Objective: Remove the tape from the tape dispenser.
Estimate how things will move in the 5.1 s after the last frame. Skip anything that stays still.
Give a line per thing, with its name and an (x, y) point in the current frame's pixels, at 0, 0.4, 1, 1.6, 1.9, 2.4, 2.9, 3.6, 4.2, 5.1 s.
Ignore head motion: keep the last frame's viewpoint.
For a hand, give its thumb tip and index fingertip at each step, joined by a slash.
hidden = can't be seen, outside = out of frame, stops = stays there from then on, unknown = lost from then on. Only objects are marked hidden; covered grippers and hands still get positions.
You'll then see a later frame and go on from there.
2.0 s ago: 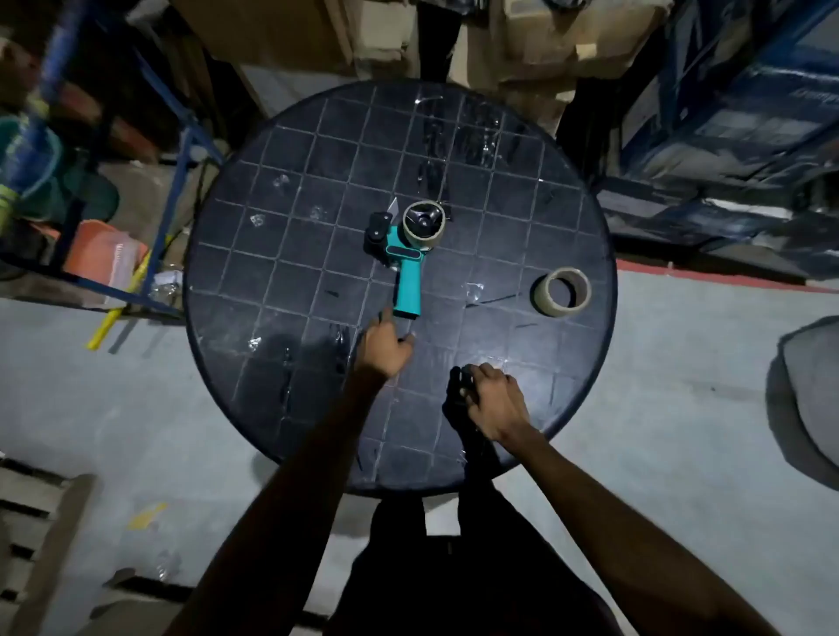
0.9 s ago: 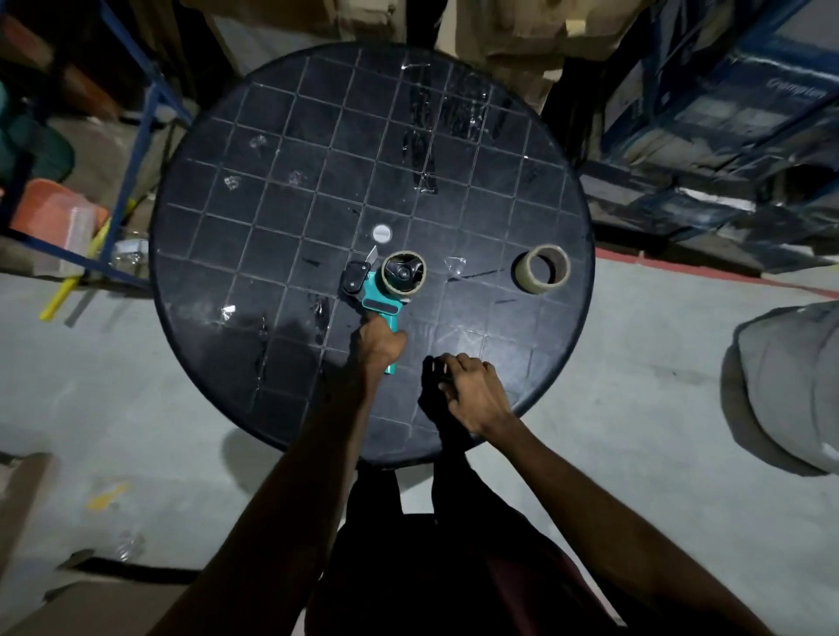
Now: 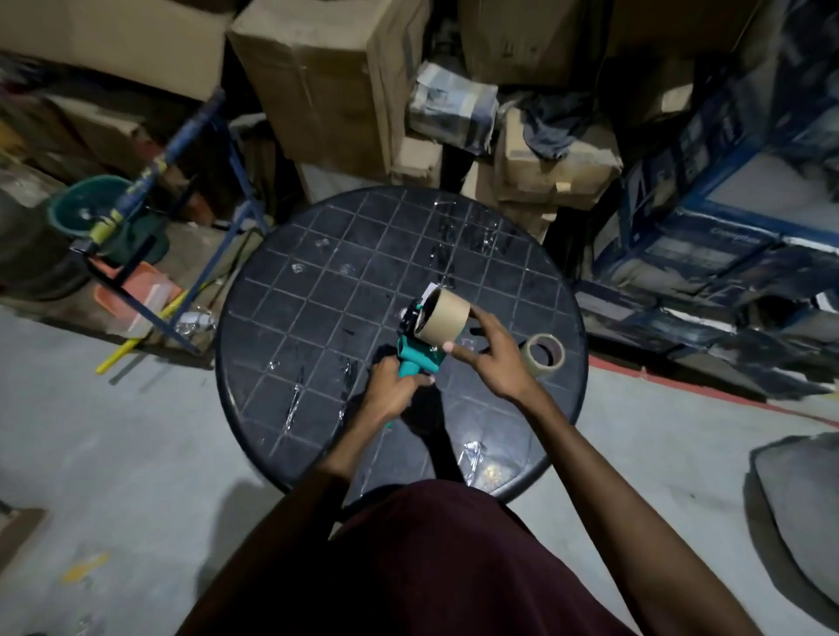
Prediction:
teal tape dispenser: (418, 353) (431, 340) (442, 338) (452, 344) (448, 347) (438, 336) (423, 301) (430, 306) (433, 300) (440, 295)
thin tan tape roll: (443, 316) (436, 288) (445, 285) (444, 287) (438, 291) (465, 292) (476, 301) (484, 315) stops
left hand: (431, 381)/(422, 378) (438, 379)/(438, 366) (443, 370)/(454, 361) (455, 393)/(456, 382) (455, 395)/(451, 382) (439, 373)/(441, 362) (406, 343)/(399, 321) (403, 345)/(396, 324) (405, 329)/(402, 312) (414, 315)/(406, 309)
right hand: (444, 345)/(463, 304) (448, 319)/(467, 268) (452, 342)/(449, 331) (444, 309)/(485, 262) (447, 326)/(470, 252) (458, 331)/(488, 267) (472, 342)/(509, 271) (495, 315)/(515, 295) (486, 309)/(487, 300) (489, 305)/(485, 298)

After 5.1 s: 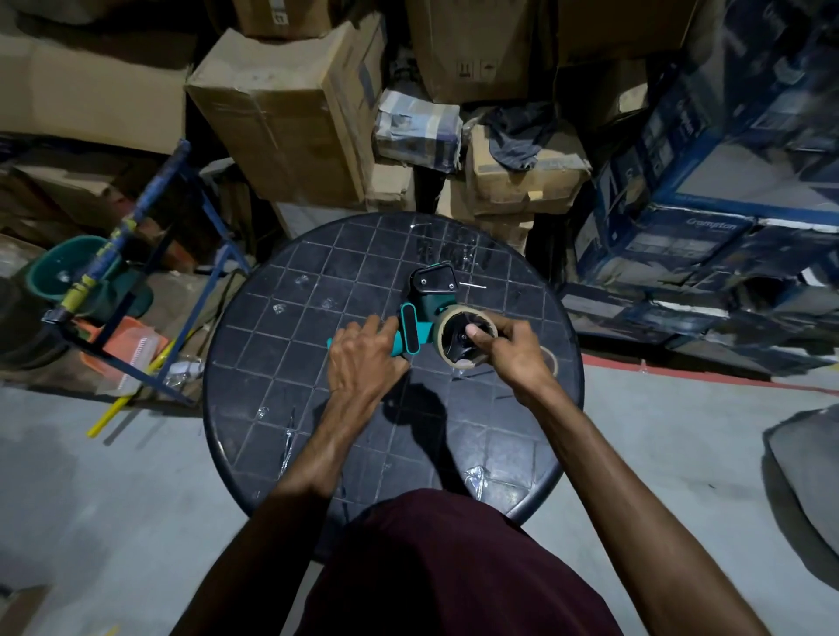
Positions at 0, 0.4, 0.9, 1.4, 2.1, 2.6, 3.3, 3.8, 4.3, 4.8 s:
teal tape dispenser: (416, 327) (416, 331) (419, 336) (423, 350) (412, 380) (406, 368) stops
thin tan tape roll: (465, 337) (466, 340) (470, 348) (472, 363) (444, 398) (435, 378) (427, 390) stops
left hand: (391, 351)/(383, 344) (395, 359)/(386, 348) (391, 373)/(389, 350) (392, 389)/(391, 368) (397, 405)/(397, 382) (380, 390)/(385, 366) (413, 383)/(413, 394) (415, 378)/(415, 382) (417, 385)/(415, 388) (420, 378)/(416, 384)
right hand: (468, 330)/(463, 323) (472, 332)/(469, 341) (475, 338)/(474, 326) (475, 356)/(477, 350) (450, 398)/(450, 399) (439, 377)/(444, 386) (435, 389)/(438, 388) (434, 389)/(443, 395) (438, 391)/(444, 389) (432, 393)/(443, 396)

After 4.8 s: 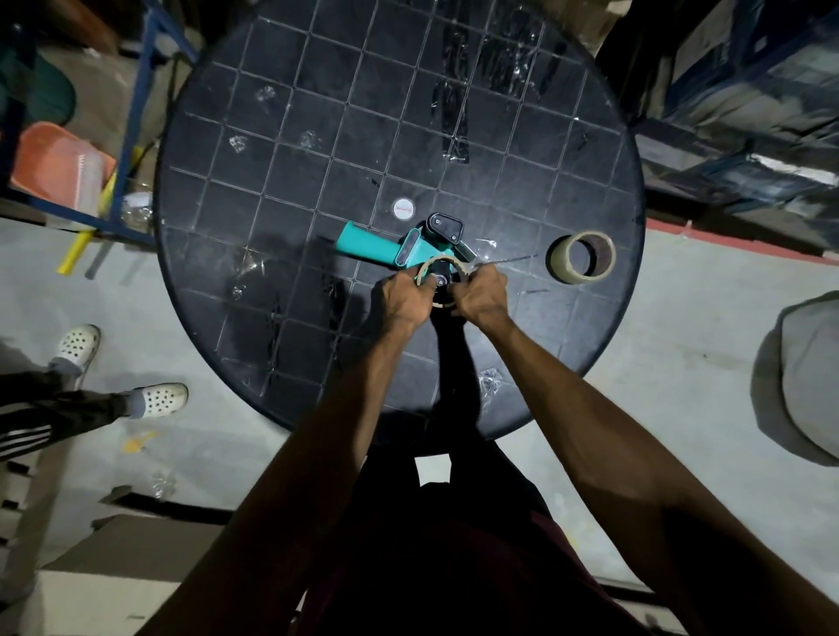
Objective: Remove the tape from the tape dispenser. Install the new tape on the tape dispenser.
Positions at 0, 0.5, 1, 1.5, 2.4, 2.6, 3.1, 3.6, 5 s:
thin tan tape roll: (440, 282) (441, 280) (443, 280) (411, 307) (274, 304) (237, 296) stops
olive-tan tape roll: (582, 258) (582, 258) (582, 258) (582, 258) (582, 258) (582, 258) (582, 258) (582, 258) (524, 331)
left hand: (436, 273)/(429, 277) (427, 271)/(431, 259) (428, 269)/(428, 253) (412, 344)/(392, 280) (261, 405)/(258, 392) (235, 398)/(245, 392) (286, 367)/(284, 353) (410, 376)/(410, 370) (428, 380)/(427, 367)
right hand: (449, 286)/(462, 289) (452, 277)/(455, 273) (460, 273)/(466, 273) (426, 311)/(423, 295) (291, 297)/(297, 301) (260, 298)/(254, 293) (343, 319)/(346, 315) (486, 350)/(486, 335) (513, 358)/(522, 310)

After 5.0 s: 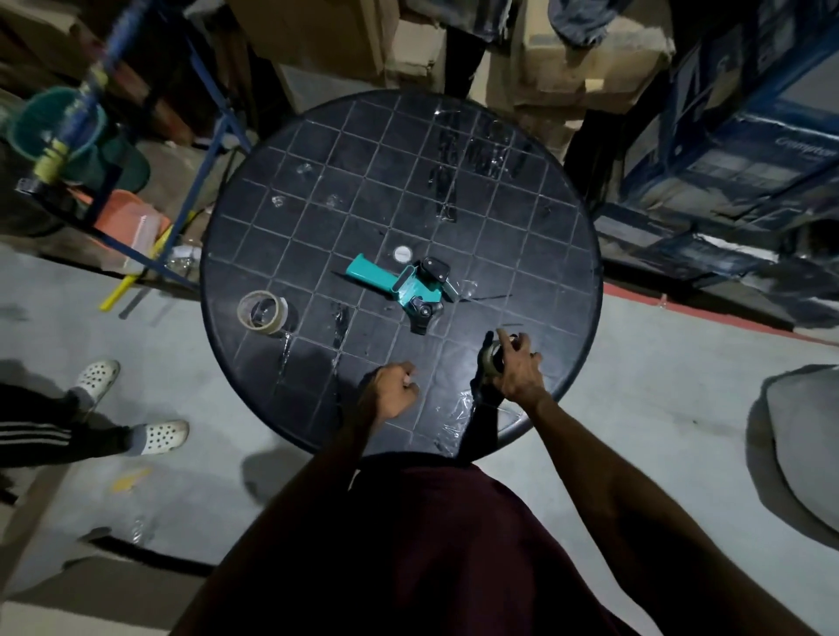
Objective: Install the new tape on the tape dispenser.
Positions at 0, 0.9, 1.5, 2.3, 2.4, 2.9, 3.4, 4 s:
teal tape dispenser: (409, 283) (411, 290) (394, 298) (391, 280) (390, 280) (395, 299) stops
olive-tan tape roll: (502, 357) (464, 371) (447, 303) (424, 282) stops
left hand: (415, 388)/(415, 379) (375, 318)/(383, 293) (374, 346)/(370, 312) (402, 289)/(406, 276) (404, 291)/(408, 279) (387, 330)/(377, 316) (380, 323)/(374, 313) (384, 330)/(372, 315)
right hand: (490, 376)/(499, 336) (452, 391)/(471, 352) (432, 323)/(449, 282) (410, 312)/(433, 268) (411, 308)/(430, 266) (421, 313)/(432, 264) (422, 315)/(424, 261) (420, 312)/(426, 260)

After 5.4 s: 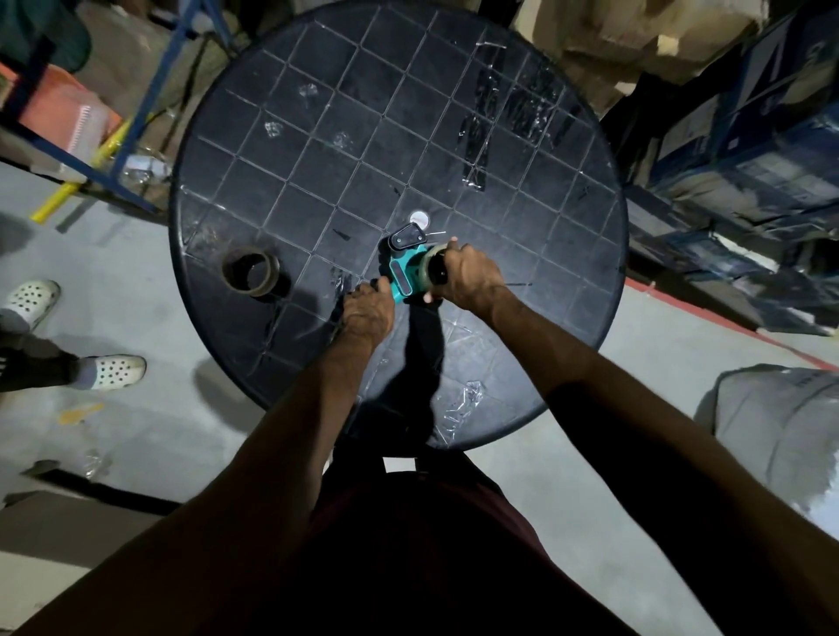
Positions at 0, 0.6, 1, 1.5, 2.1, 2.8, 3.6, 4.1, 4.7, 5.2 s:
right hand: (430, 290)/(452, 253) (439, 303)/(449, 242) (428, 288)/(448, 256) (448, 301)/(436, 242) (452, 300)/(428, 249) (429, 298)/(437, 250) (444, 300)/(462, 261) (428, 295)/(447, 249) (416, 285)/(446, 251) (440, 300)/(455, 252)

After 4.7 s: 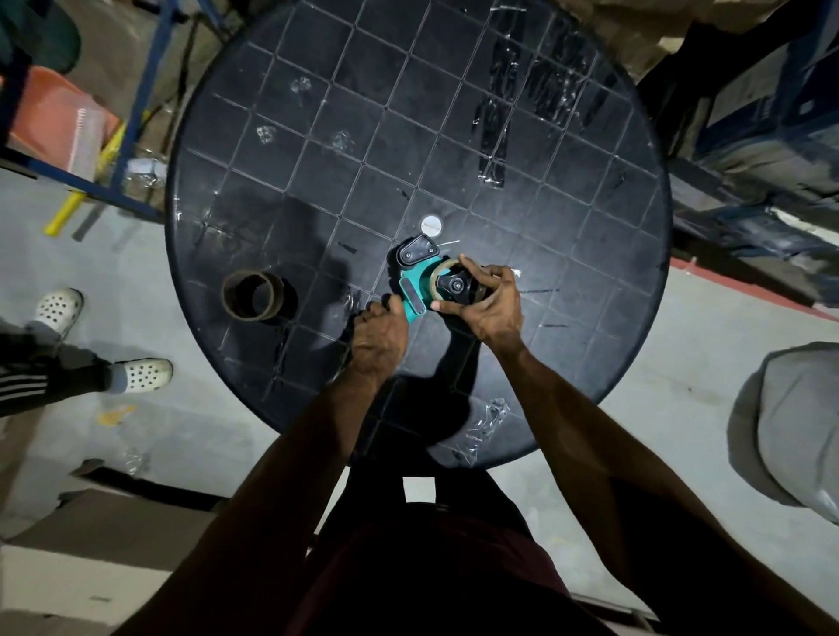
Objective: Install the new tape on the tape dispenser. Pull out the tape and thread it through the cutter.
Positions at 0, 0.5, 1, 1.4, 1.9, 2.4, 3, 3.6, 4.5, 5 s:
teal tape dispenser: (414, 288) (413, 292) (413, 288) (414, 289) (413, 288) (414, 290) (415, 289) (418, 300) (446, 353) (454, 355)
olive-tan tape roll: (452, 285) (458, 288) (458, 287) (455, 289) (456, 288) (453, 291) (446, 284) (452, 291) (482, 328) (484, 330)
left hand: (396, 322)/(388, 309) (400, 328)/(389, 312) (404, 328)/(389, 316) (402, 325)/(391, 311) (397, 318)/(386, 314) (402, 325)/(391, 312) (398, 332)/(390, 319) (402, 350)/(396, 319) (444, 404)/(450, 384) (434, 409)/(447, 390)
right hand: (430, 307)/(462, 263) (457, 320)/(473, 264) (455, 311)/(483, 261) (451, 323)/(452, 260) (432, 324)/(455, 257) (440, 328)/(451, 255) (442, 321)/(459, 255) (446, 325)/(462, 271) (451, 362)/(465, 337) (448, 367)/(472, 339)

